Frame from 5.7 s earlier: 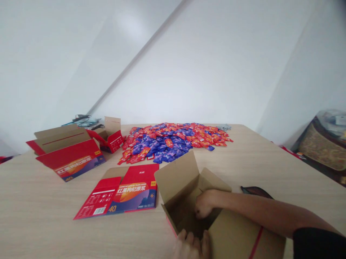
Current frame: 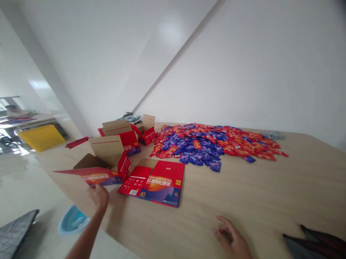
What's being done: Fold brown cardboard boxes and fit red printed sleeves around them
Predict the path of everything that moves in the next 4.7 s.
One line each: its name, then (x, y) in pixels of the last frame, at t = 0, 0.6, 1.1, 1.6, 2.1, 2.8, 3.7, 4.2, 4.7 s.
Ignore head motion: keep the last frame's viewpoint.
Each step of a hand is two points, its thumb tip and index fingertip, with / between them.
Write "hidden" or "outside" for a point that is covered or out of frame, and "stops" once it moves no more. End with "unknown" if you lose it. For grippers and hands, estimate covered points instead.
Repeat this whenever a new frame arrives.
red printed cardboard box: (156, 183) (156, 184) (157, 182) (166, 178) (201, 190) (207, 197) (207, 201) (210, 201) (215, 205)
left hand: (113, 180)/(110, 179) (130, 180)/(129, 180) (131, 176)/(128, 181) (133, 175)/(135, 178) (163, 181)/(170, 183) (177, 188)/(183, 185) unknown
right hand: (217, 229)/(217, 220) (169, 199)/(180, 189) (172, 193)/(181, 186) (189, 193)/(195, 185) (240, 204)/(231, 195) (244, 207)/(233, 200) (239, 208)/(232, 206) (245, 210)/(235, 204) (262, 216)/(249, 207)

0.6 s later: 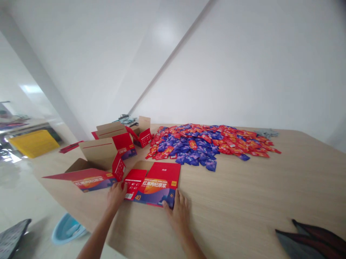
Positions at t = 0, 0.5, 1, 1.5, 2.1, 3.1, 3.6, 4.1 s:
red printed cardboard box: (152, 186) (153, 184) (161, 179) (196, 190) (203, 197) (202, 201) (205, 201) (210, 204)
left hand: (126, 183)/(124, 183) (126, 179)/(124, 184) (127, 178)/(130, 181) (158, 183)/(165, 184) (172, 189)/(179, 186) unknown
right hand: (165, 200)/(175, 190) (167, 194)/(176, 187) (184, 194)/(191, 185) (233, 202)/(226, 194) (238, 205)/(228, 199) (233, 207)/(227, 205) (239, 208)/(230, 203) (255, 213)/(243, 205)

